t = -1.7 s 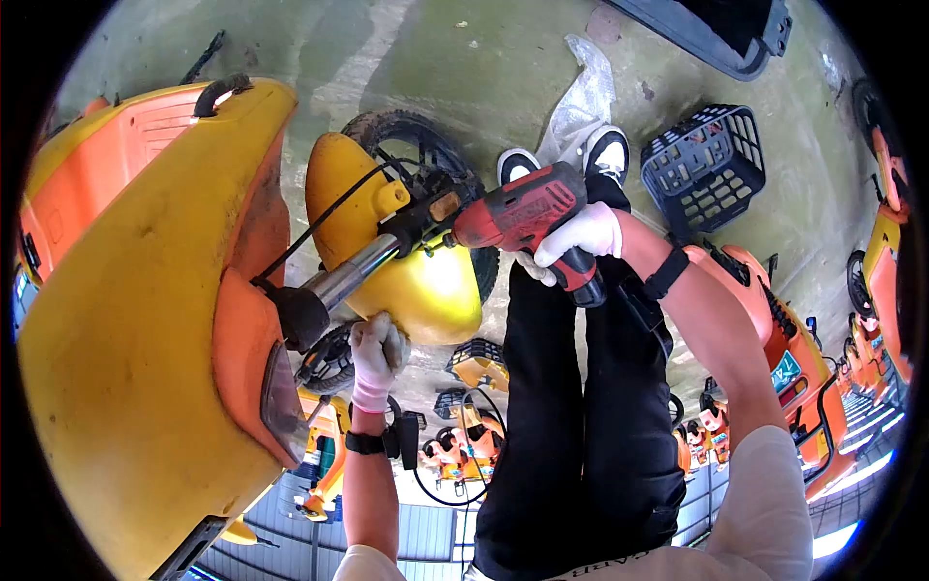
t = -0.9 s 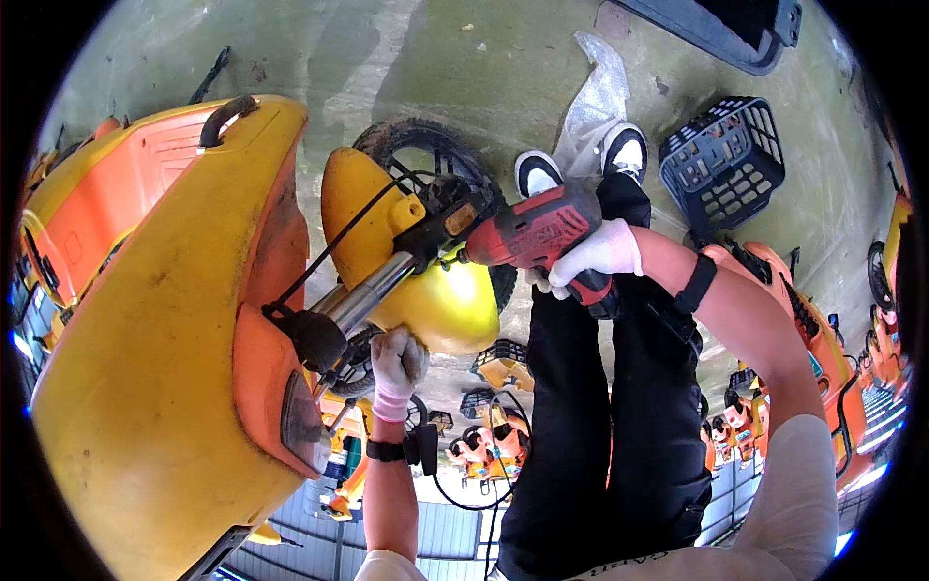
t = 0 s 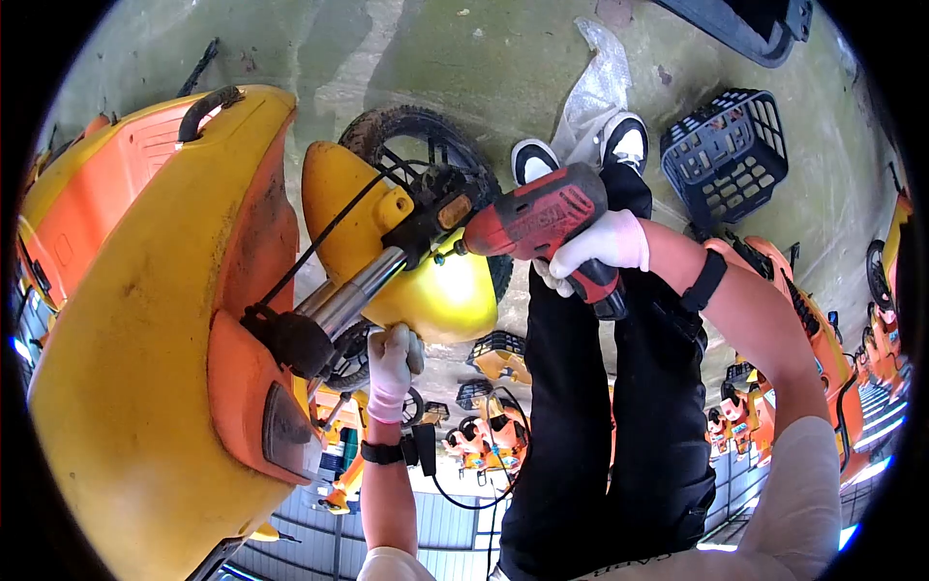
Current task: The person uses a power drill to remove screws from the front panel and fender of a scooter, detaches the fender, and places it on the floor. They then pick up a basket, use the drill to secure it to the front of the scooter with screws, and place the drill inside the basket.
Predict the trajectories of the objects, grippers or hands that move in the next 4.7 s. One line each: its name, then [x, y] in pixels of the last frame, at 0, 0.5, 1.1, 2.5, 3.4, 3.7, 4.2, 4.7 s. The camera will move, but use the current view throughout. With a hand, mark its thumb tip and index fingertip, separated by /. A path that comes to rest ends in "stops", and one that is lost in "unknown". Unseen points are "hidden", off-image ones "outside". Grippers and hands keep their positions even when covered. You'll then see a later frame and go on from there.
red cordless drill: [541, 216] [544, 209] [572, 206] [543, 205] [550, 204] [564, 196] [602, 199] [540, 238]
left hand: [400, 323]/[408, 360] [453, 273]/[440, 247] [442, 258]/[438, 259] [442, 267]/[436, 265] [449, 262]/[439, 254] [451, 261]/[438, 253] [388, 320]/[396, 319] [435, 330]/[428, 312]
right hand: [555, 270]/[548, 267] [560, 265]/[545, 262] [576, 256]/[564, 258] [556, 255]/[548, 262] [559, 253]/[551, 258] [572, 240]/[557, 242] [586, 241]/[571, 235] [506, 258]/[509, 247]

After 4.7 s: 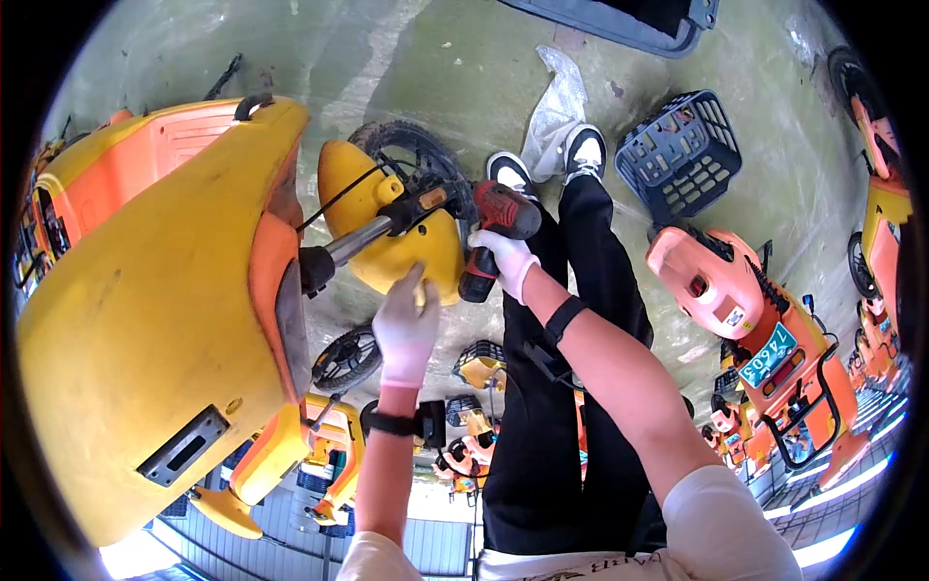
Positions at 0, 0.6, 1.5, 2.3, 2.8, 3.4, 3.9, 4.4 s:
red cordless drill: [501, 218] [553, 255] [489, 240] [486, 236] [483, 233] [471, 251] [432, 295] [431, 348]
yellow front fender: [389, 232] [389, 232] [390, 234] [393, 239] [392, 239] [385, 248] [361, 284] [350, 318]
left hand: [413, 281]/[408, 270] [428, 231]/[426, 237] [353, 258]/[381, 248] [419, 280]/[415, 259] [404, 268]/[413, 252] [368, 285]/[386, 271] [366, 335]/[377, 316] [344, 400]/[335, 386]
right hand: [473, 233]/[477, 227] [520, 267]/[518, 259] [459, 251]/[461, 245] [455, 257]/[458, 242] [454, 249]/[459, 240] [443, 270]/[446, 261] [399, 320]/[403, 319] [393, 362]/[396, 358]

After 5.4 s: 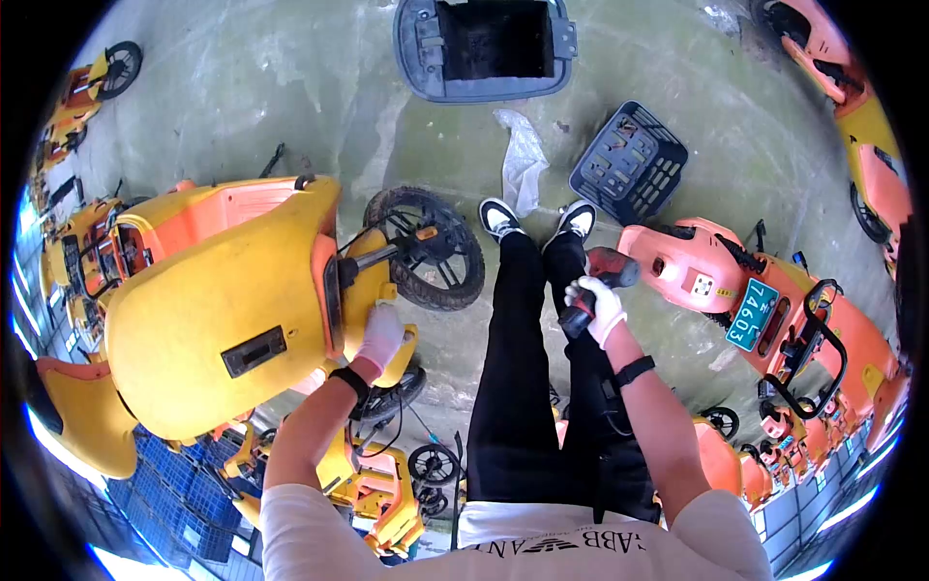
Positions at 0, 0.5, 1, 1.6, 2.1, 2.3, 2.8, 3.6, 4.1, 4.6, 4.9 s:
red cordless drill: [607, 273] [648, 284] [649, 273] [671, 288] [655, 285] [649, 289] [662, 297] [685, 330] [669, 363] hidden hidden
yellow front fender: [369, 298] [363, 301] [359, 306] [357, 305] [369, 312] [362, 309] [377, 373] [647, 167] [634, 154] stops
left hand: [410, 335]/[391, 325] [407, 324]/[393, 315] [408, 324]/[392, 322] [409, 320]/[388, 317] [416, 332]/[392, 336] [400, 336]/[393, 330] [407, 392]/[403, 394] [664, 201]/[655, 189] [496, 226]/[502, 236] [485, 217]/[469, 218] [486, 225]/[482, 228]
right hand: [582, 276]/[581, 277] [629, 285]/[626, 287] [631, 279]/[626, 280] [652, 294]/[650, 295] [637, 296]/[633, 298] [631, 293]/[628, 296] [641, 307]/[638, 308] [671, 337]/[665, 338] [656, 375]/[655, 375] [651, 391]/[650, 389] [660, 378]/[658, 377]

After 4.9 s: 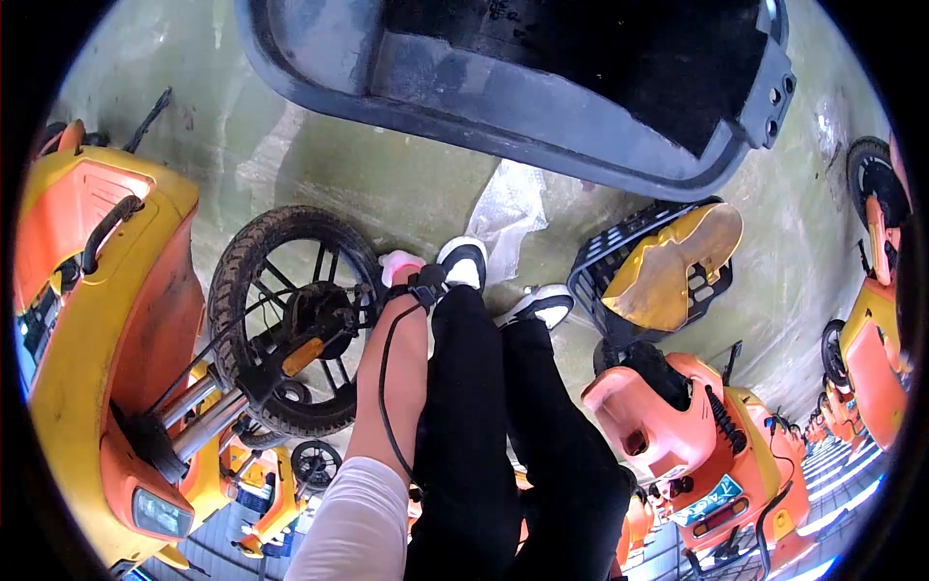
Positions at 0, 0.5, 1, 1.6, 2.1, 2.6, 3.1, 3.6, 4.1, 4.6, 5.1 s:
gray plastic storage bin: [530, 73] [530, 73] [530, 73] [530, 73] outside hidden hidden hidden hidden hidden hidden
left hand: [417, 267]/[410, 267] [406, 239]/[416, 238] outside/[543, 8] outside/[491, 7] outside unknown
right hand: [584, 523]/[582, 521] [598, 537]/[593, 537] [599, 566]/[591, 570] [663, 560]/[654, 557] unknown

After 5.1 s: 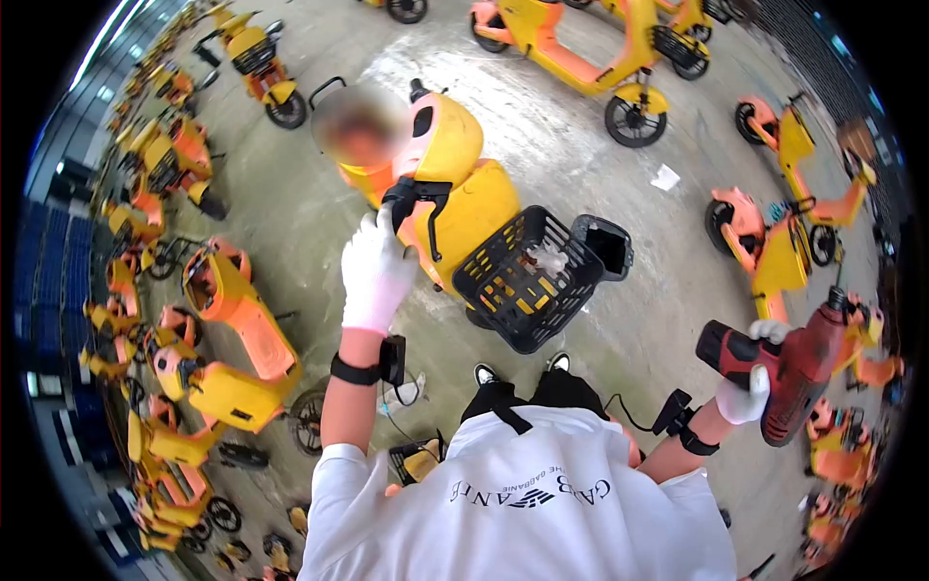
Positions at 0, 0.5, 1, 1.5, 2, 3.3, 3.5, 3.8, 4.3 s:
red cordless drill: [791, 366] [693, 285] [559, 243] [503, 220] [490, 210] [495, 204] stops
scooter handlebar with yellow cover: [437, 145] [432, 147] [416, 145] [409, 149] stops
left hand: [402, 243]/[382, 211] [376, 213]/[368, 216] [356, 201]/[343, 195] [348, 196]/[342, 185] stops
right hand: [757, 366]/[793, 330] [653, 308]/[659, 270] [543, 263]/[541, 247] [487, 234]/[488, 222] [475, 220]/[476, 213] [477, 213]/[473, 208] [479, 215]/[480, 205] [480, 214]/[478, 211] [483, 222]/[483, 212]

